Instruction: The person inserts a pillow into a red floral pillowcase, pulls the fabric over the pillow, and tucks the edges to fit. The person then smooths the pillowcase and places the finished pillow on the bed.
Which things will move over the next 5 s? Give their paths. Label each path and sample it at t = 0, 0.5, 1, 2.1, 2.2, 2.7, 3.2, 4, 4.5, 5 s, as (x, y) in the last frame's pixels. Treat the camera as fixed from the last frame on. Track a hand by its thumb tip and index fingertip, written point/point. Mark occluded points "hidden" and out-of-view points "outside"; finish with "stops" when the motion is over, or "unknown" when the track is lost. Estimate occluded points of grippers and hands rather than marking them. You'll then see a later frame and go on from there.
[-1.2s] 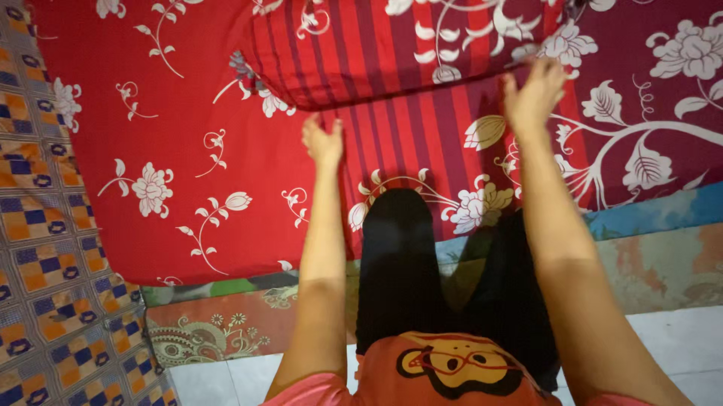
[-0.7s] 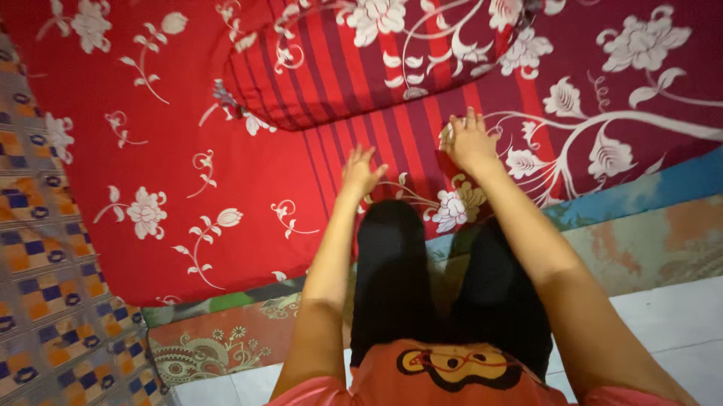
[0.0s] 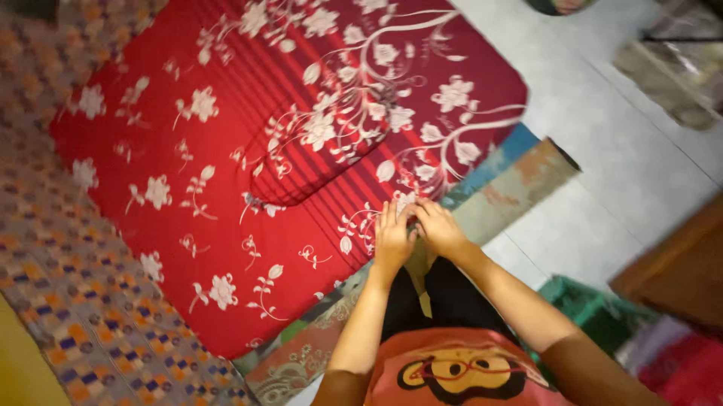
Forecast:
yellow cartoon pillow: hidden hidden hidden outside outside outside outside (491, 310) (376, 213) (383, 215)
left hand: (415, 229)/(406, 202) (494, 314)/(516, 289) outside outside outside outside outside (432, 316)/(437, 302) (328, 253)/(325, 238) (371, 252)/(368, 242)
right hand: (417, 225)/(411, 200) (508, 323)/(527, 299) outside outside outside outside outside (534, 390)/(568, 382) (407, 234)/(419, 220) (416, 260)/(419, 253)

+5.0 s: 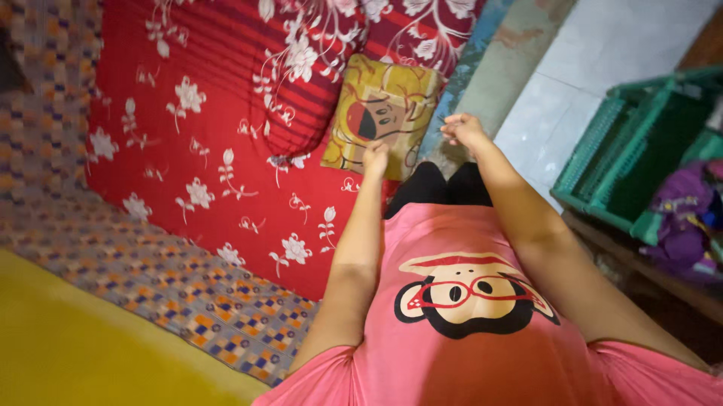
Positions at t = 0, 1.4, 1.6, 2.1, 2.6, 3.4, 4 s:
left hand: (392, 131)/(385, 125) outside outside outside outside outside outside
right hand: (442, 126)/(443, 120) outside outside outside/(722, 138) (684, 299)/(695, 296) outside outside

